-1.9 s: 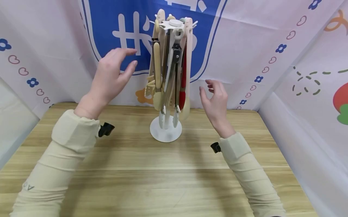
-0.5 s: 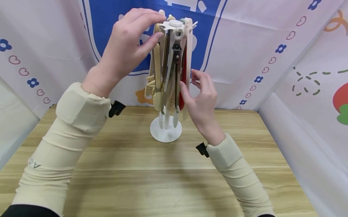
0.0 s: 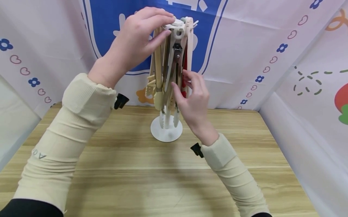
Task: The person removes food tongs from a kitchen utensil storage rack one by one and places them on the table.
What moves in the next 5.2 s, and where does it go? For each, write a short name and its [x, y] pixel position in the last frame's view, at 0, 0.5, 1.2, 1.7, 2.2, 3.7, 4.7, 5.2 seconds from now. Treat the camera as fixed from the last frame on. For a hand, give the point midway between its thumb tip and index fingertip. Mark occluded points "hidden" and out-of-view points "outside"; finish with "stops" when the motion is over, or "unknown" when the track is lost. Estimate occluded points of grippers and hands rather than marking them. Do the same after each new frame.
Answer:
steel tongs with white tips: [172, 77] [172, 77] [173, 76] [173, 76] [174, 76] [181, 85] [206, 98] [210, 105]
right hand: [173, 78] [170, 81] [169, 81] [167, 82] [167, 82] [173, 93] [197, 102] [201, 107]

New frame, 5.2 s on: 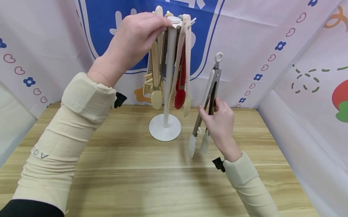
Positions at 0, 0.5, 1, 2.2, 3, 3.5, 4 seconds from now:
steel tongs with white tips: [208, 104] [209, 111] [211, 118] [212, 137] [211, 141] [211, 143] [210, 146]
right hand: [200, 106] [202, 112] [205, 116] [204, 129] [202, 131] [201, 133] [199, 136]

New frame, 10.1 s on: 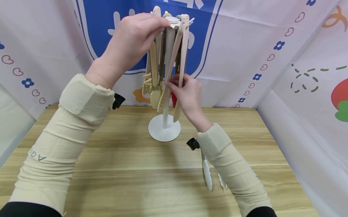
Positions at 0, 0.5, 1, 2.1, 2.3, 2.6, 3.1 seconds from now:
pale pink plastic tongs: [176, 68] [176, 68] [180, 68] [187, 69] [189, 69] [192, 69] [196, 69]
right hand: [164, 81] [162, 81] [165, 80] [174, 83] [176, 84] [179, 85] [185, 84]

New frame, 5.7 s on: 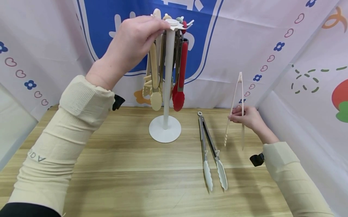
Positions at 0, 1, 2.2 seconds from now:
pale pink plastic tongs: [237, 111] [239, 129] [231, 144]
right hand: [226, 115] [226, 130] [221, 145]

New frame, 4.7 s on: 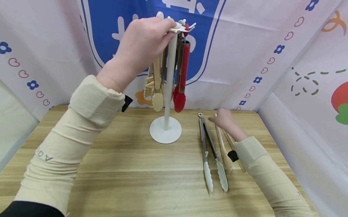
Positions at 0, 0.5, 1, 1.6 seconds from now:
left hand: [170, 32] [175, 33] stops
right hand: [209, 117] [207, 118] [206, 114] [206, 109]

